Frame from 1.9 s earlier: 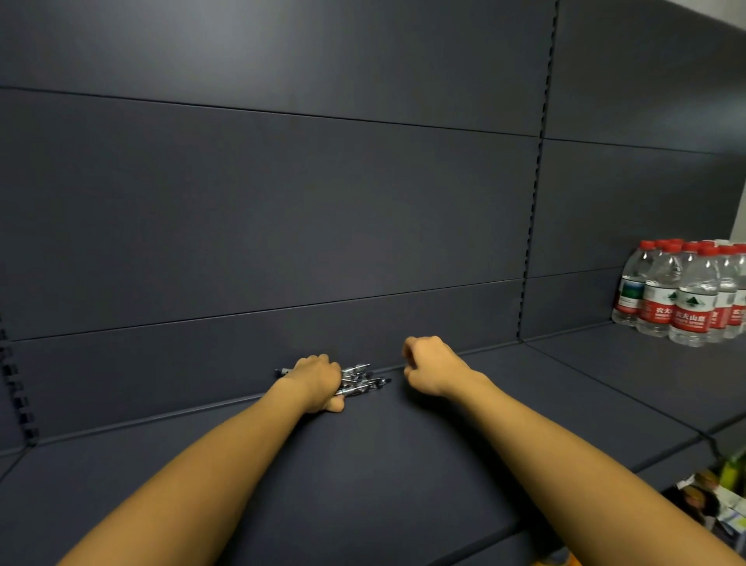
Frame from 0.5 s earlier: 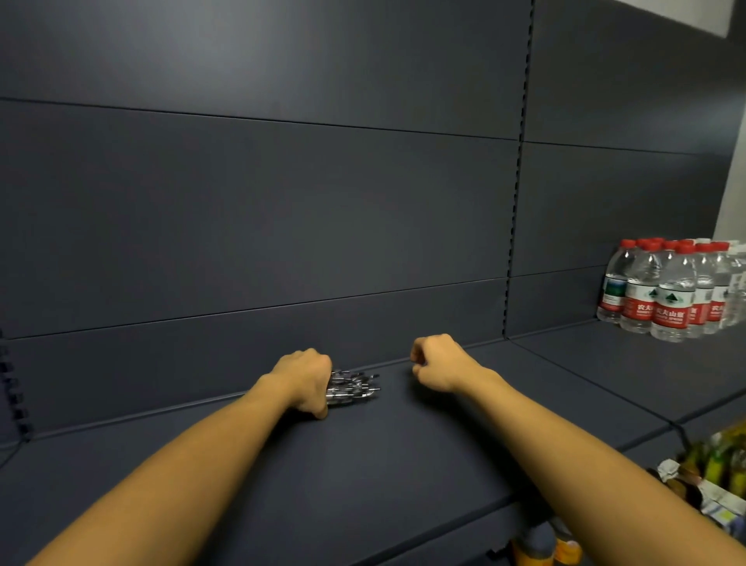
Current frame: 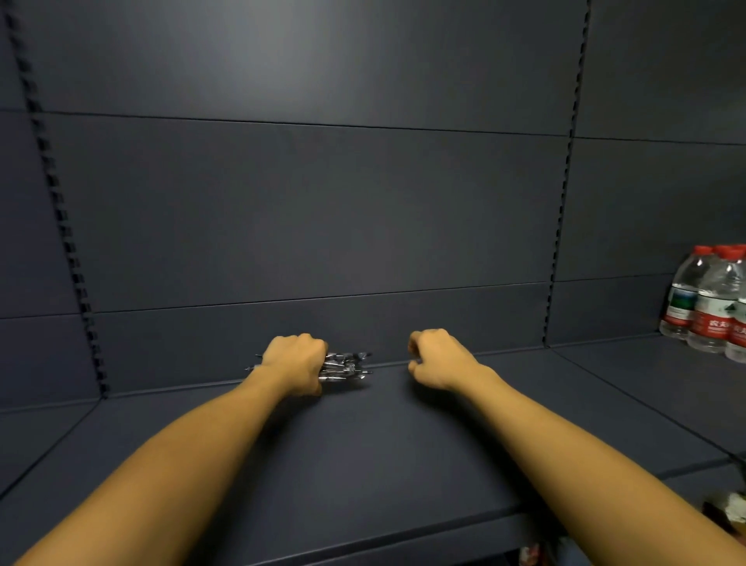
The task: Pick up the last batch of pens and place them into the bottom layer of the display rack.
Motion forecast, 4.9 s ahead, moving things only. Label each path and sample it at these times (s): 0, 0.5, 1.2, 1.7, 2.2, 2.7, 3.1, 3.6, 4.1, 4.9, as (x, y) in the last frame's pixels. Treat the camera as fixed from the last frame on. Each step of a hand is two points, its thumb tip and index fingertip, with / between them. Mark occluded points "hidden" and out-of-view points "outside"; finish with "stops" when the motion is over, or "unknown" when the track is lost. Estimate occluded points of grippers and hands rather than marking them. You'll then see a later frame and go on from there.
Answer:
bunch of black gel pens: (317, 368) (192, 400) outside hidden hidden hidden hidden outside outside outside
left hand: (314, 380)/(314, 360) (191, 417)/(186, 396) outside unknown
right hand: (414, 360)/(416, 354) (319, 368)/(319, 358) outside outside outside outside outside outside outside outside

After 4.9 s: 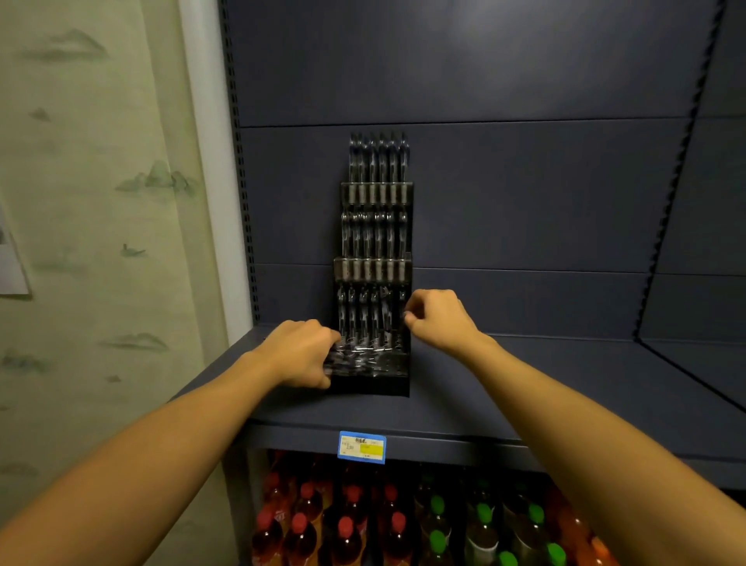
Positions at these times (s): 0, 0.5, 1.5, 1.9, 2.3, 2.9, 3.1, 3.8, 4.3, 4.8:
bunch of black gel pens: (333, 356) (321, 349) (333, 340) (336, 336) (315, 327) (314, 330) (317, 323) (318, 330) (315, 339) (306, 343)
black gel pen with grey grip: hidden hidden hidden (357, 327) (390, 276) (419, 301) (420, 298) (411, 292) (415, 298) (401, 306)
left hand: (327, 377)/(329, 353) (316, 369)/(318, 347) (329, 358)/(331, 335) (335, 360)/(336, 338) (320, 350)/(313, 337) (330, 347)/(306, 348) (331, 341)/(308, 343) (323, 323)/(321, 322) (320, 331)/(316, 325) (313, 335)/(309, 332)
right hand: (410, 315)/(410, 315) (381, 302)/(391, 310) (378, 330)/(373, 326) (389, 325)/(381, 326) (432, 290)/(419, 286) (450, 294)/(444, 281) (450, 285)/(441, 271) (431, 275)/(425, 264) (430, 278)/(426, 268) (412, 292)/(408, 279)

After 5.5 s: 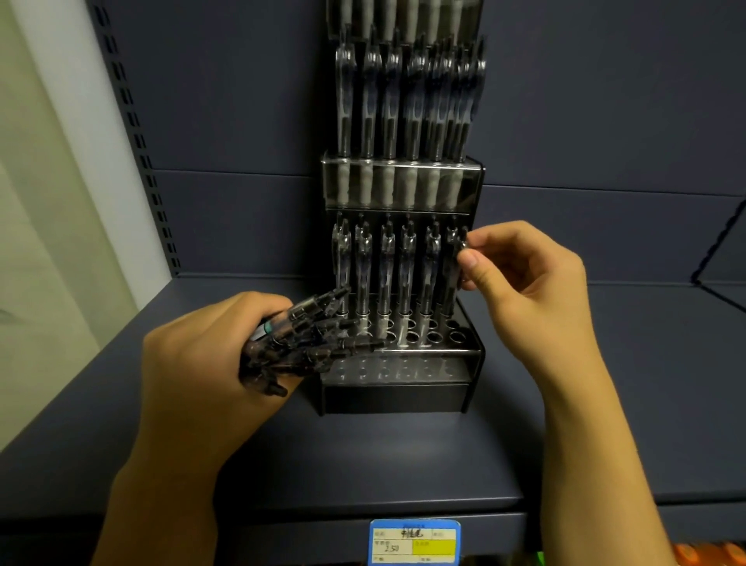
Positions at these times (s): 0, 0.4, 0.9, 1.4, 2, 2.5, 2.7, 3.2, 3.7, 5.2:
bunch of black gel pens: (288, 343) (297, 345) (301, 339) (301, 332) (260, 320) (270, 324) (267, 326) (266, 326) (267, 328) (278, 332)
black gel pen with grey grip: hidden hidden hidden (339, 330) (441, 235) (413, 234) (374, 242) (341, 284) (342, 296) (339, 296)
left hand: (302, 327)/(291, 322) (297, 332)/(294, 324) (294, 334)/(296, 326) (298, 331)/(292, 322) (258, 317)/(254, 311) (270, 319)/(264, 315) (271, 320)/(263, 319) (274, 321)/(265, 318) (276, 321)/(265, 320) (281, 327)/(277, 320)
right hand: (463, 254)/(464, 245) (465, 258)/(468, 242) (386, 320)/(390, 284) (354, 340)/(363, 308) (498, 210)/(496, 184) (445, 172)/(437, 163) (390, 190)/(391, 176) (322, 248)/(342, 228) (322, 266)/(355, 259) (338, 269)/(353, 265)

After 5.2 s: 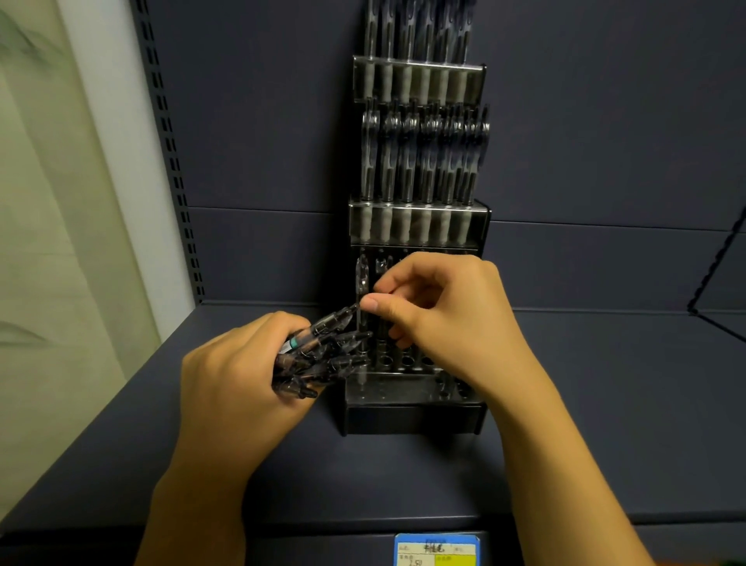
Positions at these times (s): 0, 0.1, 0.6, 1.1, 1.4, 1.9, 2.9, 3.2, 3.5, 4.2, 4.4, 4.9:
bunch of black gel pens: (309, 356) (309, 357) (306, 361) (302, 357) (305, 359) (309, 361) (311, 366) (314, 373) (312, 374) (309, 375) (306, 369) (311, 369)
black gel pen with grey grip: hidden hidden (329, 348) (421, 254) (435, 260) (398, 287) hidden hidden hidden hidden hidden (386, 323)
black gel pen with teal label: hidden hidden hidden hidden hidden hidden (304, 345) (311, 348) (318, 345) (331, 336) (386, 297) (446, 273)
left hand: (311, 351)/(309, 345) (314, 351)/(309, 346) (324, 359)/(316, 345) (307, 354)/(307, 346) (307, 352)/(309, 348) (310, 354)/(311, 351) (318, 355)/(315, 350) (323, 362)/(320, 354) (315, 364)/(316, 360) (325, 363)/(318, 360) (318, 358)/(310, 359) (311, 366)/(312, 365)
right hand: (364, 300)/(377, 296) (365, 316)/(357, 293) (364, 321)/(349, 311) (469, 232)/(459, 200) (464, 220)/(463, 197) (414, 254)/(410, 239) (346, 328)/(346, 318) (336, 344)/(331, 327) (353, 325)/(352, 325) (383, 319)/(369, 297) (438, 274)/(423, 253) (475, 235)/(477, 227)

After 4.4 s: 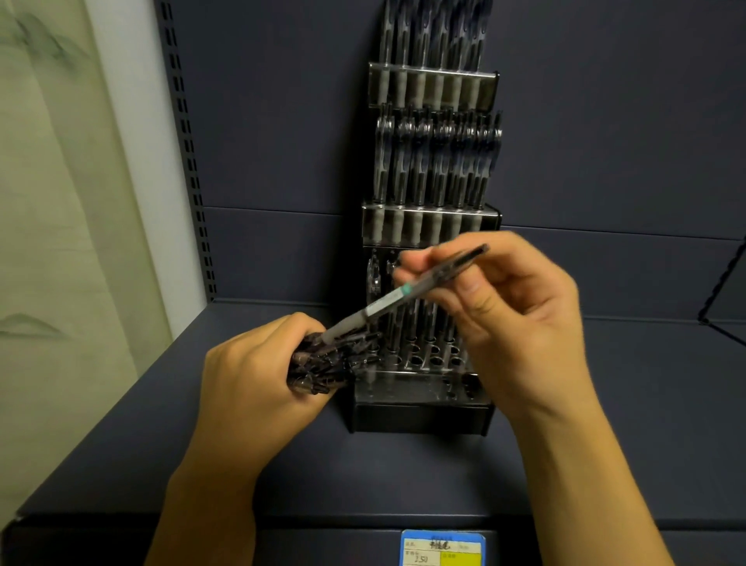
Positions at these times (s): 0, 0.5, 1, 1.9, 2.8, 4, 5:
black gel pen with teal label: (399, 295) (456, 274) (437, 295) (417, 325) hidden hidden (414, 324)
black gel pen with grey grip: hidden hidden hidden hidden (349, 358) (374, 336) (480, 271)
left hand: (329, 355)/(322, 356) (322, 362)/(323, 361) (322, 363)/(323, 359) (325, 363)/(326, 360) (355, 367)/(338, 361) (336, 364)/(323, 361) (337, 359)/(326, 355)
right hand: (451, 274)/(436, 254) (487, 238)/(488, 230) (452, 256)/(454, 254) (414, 295)/(431, 302) (374, 354)/(361, 338) (411, 324)/(401, 311) (499, 247)/(497, 211)

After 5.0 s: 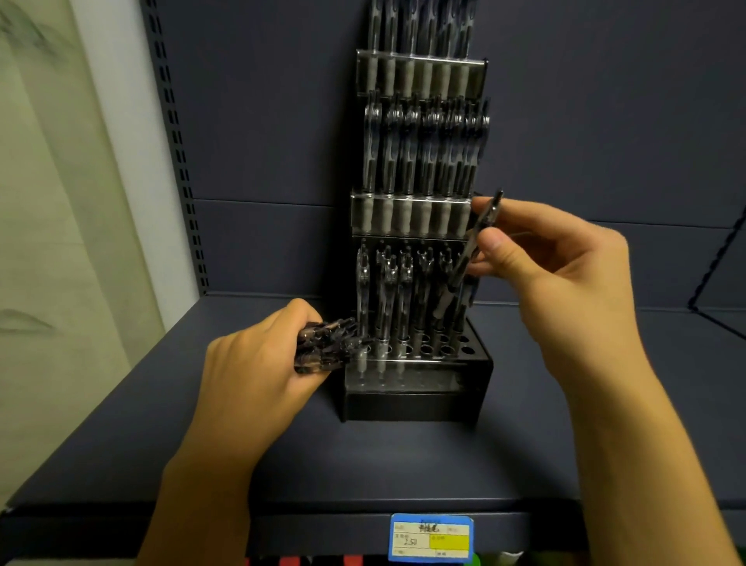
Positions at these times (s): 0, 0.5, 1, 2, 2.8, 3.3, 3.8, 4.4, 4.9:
bunch of black gel pens: (317, 348) (324, 357) (324, 361) (327, 360) (327, 353) stops
black gel pen with grey grip: (467, 258) (442, 284) (426, 311) hidden hidden hidden (424, 315) stops
black gel pen with grey grip: hidden hidden hidden (335, 357) (354, 358) (397, 332) (474, 293) (465, 303) (454, 319)
left hand: (327, 348)/(316, 344) (332, 361)/(324, 358) (335, 362)/(325, 361) (334, 362)/(318, 359) (332, 361)/(322, 352) stops
right hand: (486, 234)/(483, 197) (453, 253)/(449, 228) (424, 291)/(433, 281) (354, 375)/(367, 351) (391, 352)/(395, 338) (436, 309)/(430, 309) (505, 259)/(494, 246) (484, 260)/(471, 242) (465, 275)/(460, 264)

